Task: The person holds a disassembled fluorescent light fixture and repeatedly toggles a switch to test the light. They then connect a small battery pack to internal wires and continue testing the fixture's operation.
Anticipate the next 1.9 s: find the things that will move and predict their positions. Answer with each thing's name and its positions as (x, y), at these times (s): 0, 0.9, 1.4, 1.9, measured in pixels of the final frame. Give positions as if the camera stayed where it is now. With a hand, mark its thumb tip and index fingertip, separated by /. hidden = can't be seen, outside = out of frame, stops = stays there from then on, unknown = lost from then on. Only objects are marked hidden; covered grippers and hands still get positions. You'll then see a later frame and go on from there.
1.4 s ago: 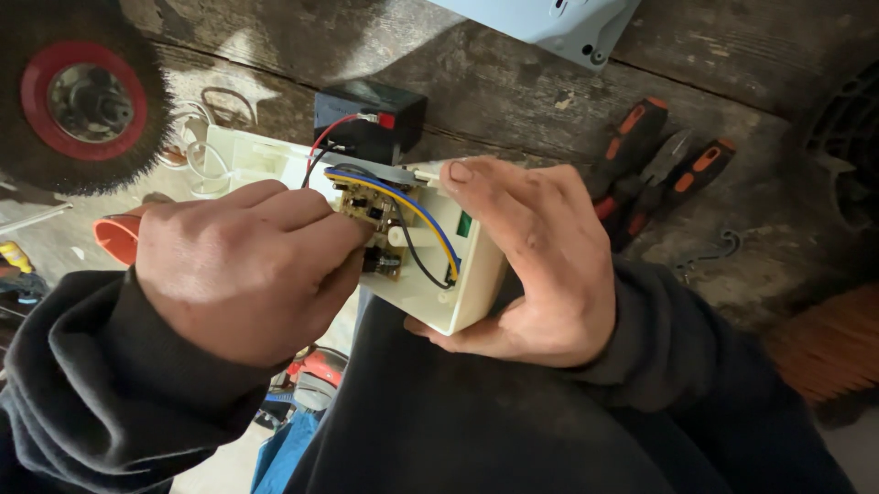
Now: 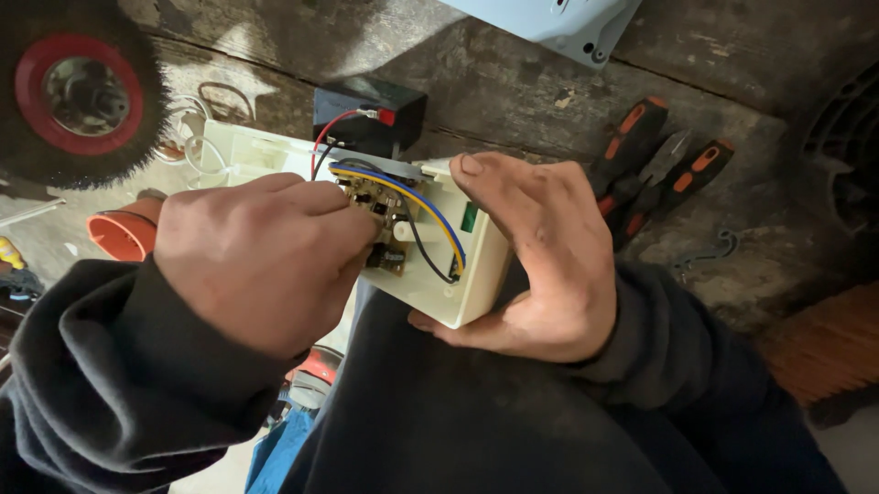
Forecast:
white light fixture housing with circuit board: (374, 226) (333, 236) (304, 232) (308, 220)
red and black battery wires with white plug: (315, 167) (265, 199) (249, 199) (255, 191)
left hand: (354, 251)/(351, 242) (264, 259)/(268, 235) (263, 268)/(267, 245) (271, 264)/(282, 233)
right hand: (423, 309)/(466, 167) (429, 302)/(461, 167) (409, 308)/(430, 170) (407, 298)/(434, 158)

